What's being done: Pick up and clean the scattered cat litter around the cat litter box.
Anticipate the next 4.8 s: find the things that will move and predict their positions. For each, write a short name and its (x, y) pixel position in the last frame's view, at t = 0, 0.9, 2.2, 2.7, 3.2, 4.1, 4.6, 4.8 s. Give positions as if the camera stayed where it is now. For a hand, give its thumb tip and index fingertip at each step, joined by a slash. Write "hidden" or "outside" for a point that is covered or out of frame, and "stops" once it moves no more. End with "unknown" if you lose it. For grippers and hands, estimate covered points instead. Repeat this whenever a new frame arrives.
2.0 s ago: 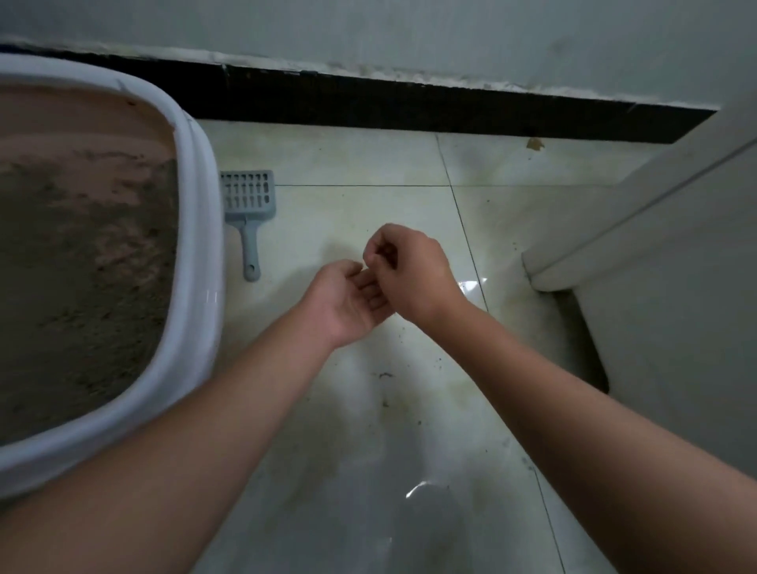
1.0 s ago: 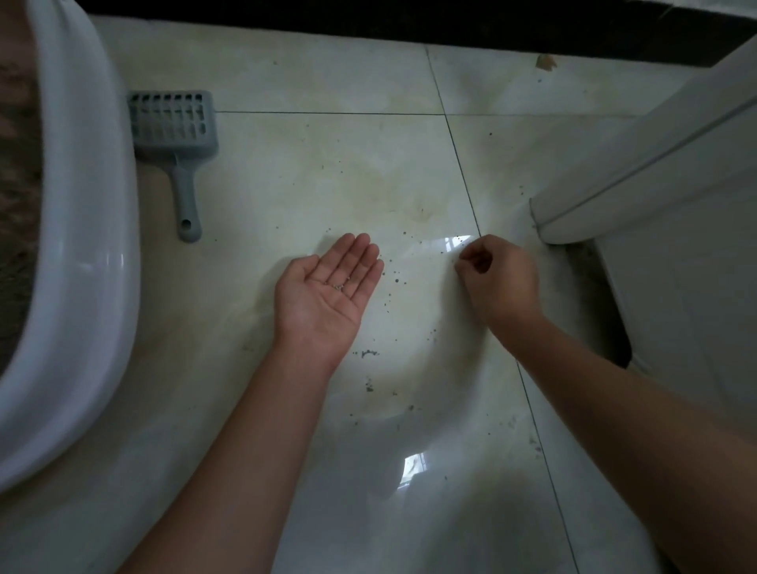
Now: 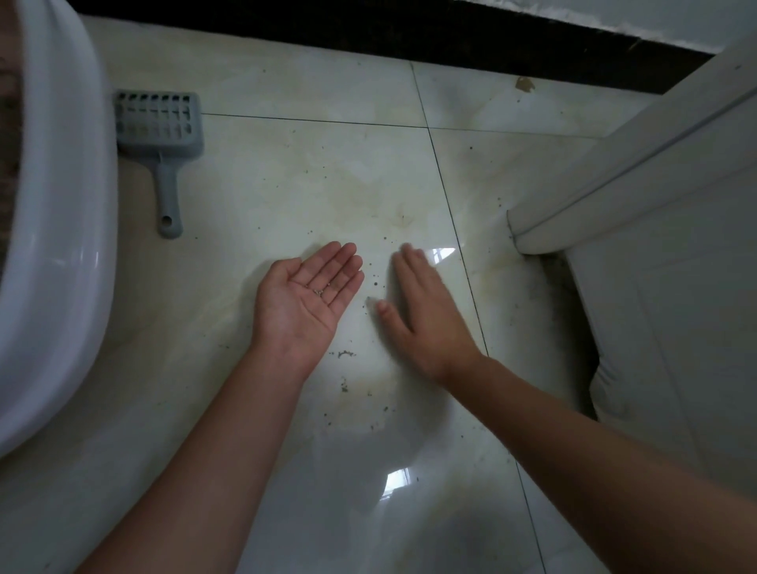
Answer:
small grey cat litter granules: (322, 290) (290, 283) (274, 331) (266, 327) (268, 331) (269, 323) stops
left hand: (306, 262)/(343, 248) (274, 256)/(312, 236) (255, 298)/(297, 282) (250, 299)/(290, 279) (248, 303)/(291, 284) (251, 297)/(287, 274) (252, 296)/(294, 276) (254, 298)/(295, 279)
right hand: (378, 296)/(400, 249) (336, 301)/(346, 252) (349, 362)/(348, 323) (336, 320)/(339, 309) (338, 302)/(332, 306) (360, 332)/(359, 329) (300, 311)/(295, 317) (340, 277)/(329, 277)

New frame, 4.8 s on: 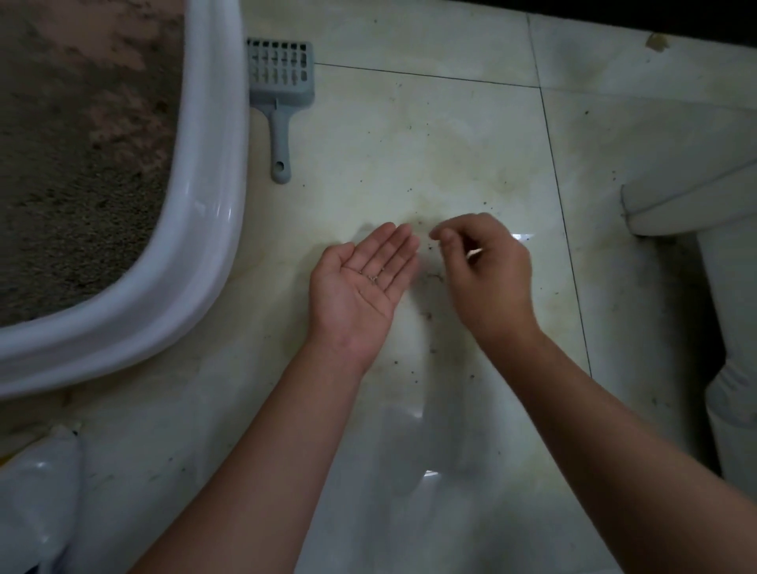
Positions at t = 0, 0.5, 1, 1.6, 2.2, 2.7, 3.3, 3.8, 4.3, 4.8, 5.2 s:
small grey cat litter granules: (371, 277) (369, 274) (368, 274) (368, 273) (366, 275) (359, 275) (330, 262) (322, 269) (344, 234) hidden hidden
left hand: (357, 247)/(398, 232) (355, 244)/(393, 224) (354, 243)/(392, 222) (351, 242)/(391, 221) (352, 247)/(387, 224) (345, 246)/(380, 223) (314, 234)/(348, 209) (306, 240)/(342, 215) (348, 201)/(394, 169) unknown
right hand: (447, 233)/(435, 233) (430, 263)/(428, 253) (426, 256)/(424, 243) (424, 251)/(420, 259) (438, 277)/(442, 267) (412, 262)/(444, 258) (409, 268)/(403, 262) (388, 261)/(401, 290) (362, 234)/(386, 274) unknown

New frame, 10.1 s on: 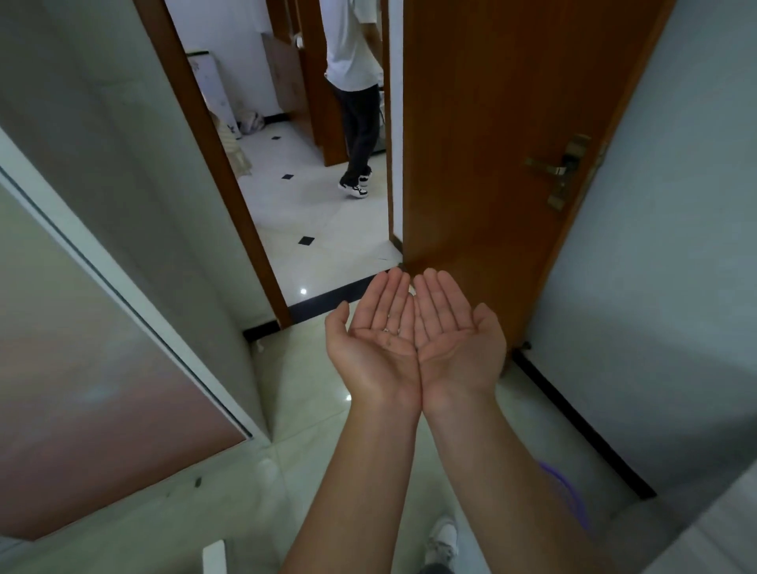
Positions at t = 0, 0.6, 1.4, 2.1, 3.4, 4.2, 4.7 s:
small grey cat litter granules: (390, 334) (391, 207) (536, 201) (652, 205) (568, 376) (550, 471) (551, 476)
left hand: (356, 301)/(392, 277) (370, 182)/(394, 173) (537, 173)/(569, 178) (670, 177)/(706, 188) (592, 369)/(597, 390) (571, 467)/(571, 484) (571, 472)/(573, 492)
right hand: (472, 304)/(434, 277) (449, 194)/(423, 172) (593, 214)/(589, 189) (705, 237)/(721, 208) (568, 414)/(590, 405) (543, 502)/(563, 499) (546, 508)/(565, 503)

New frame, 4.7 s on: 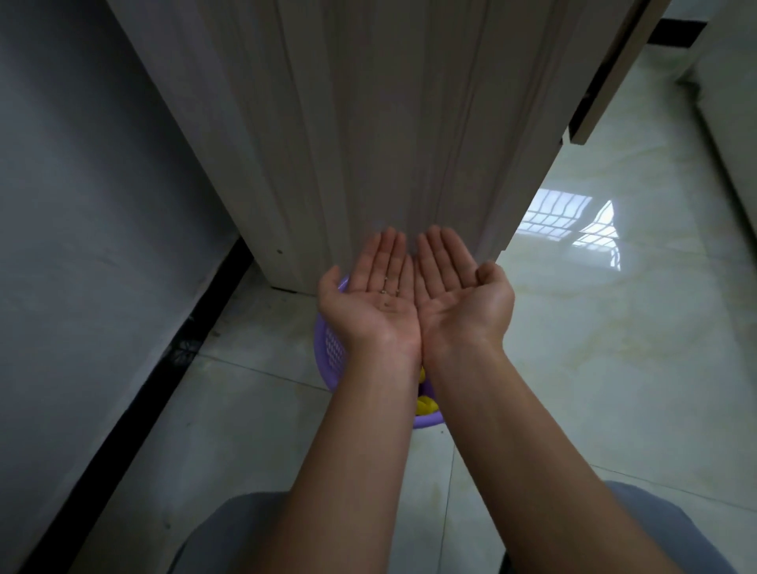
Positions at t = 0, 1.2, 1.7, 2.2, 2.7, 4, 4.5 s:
small grey cat litter granules: (386, 295) (377, 323) hidden hidden hidden hidden hidden
left hand: (346, 258)/(392, 233) (347, 286)/(390, 278) (384, 287)/(413, 292) (408, 308)/(408, 306) (401, 324)/(380, 290) (414, 326)/(398, 310) (415, 335)/(397, 332)
right hand: (474, 261)/(433, 232) (441, 303)/(406, 288) (431, 302)/(397, 298) (420, 308)/(411, 322) (408, 340)/(423, 302) (432, 330)/(435, 311) (470, 331)/(466, 318)

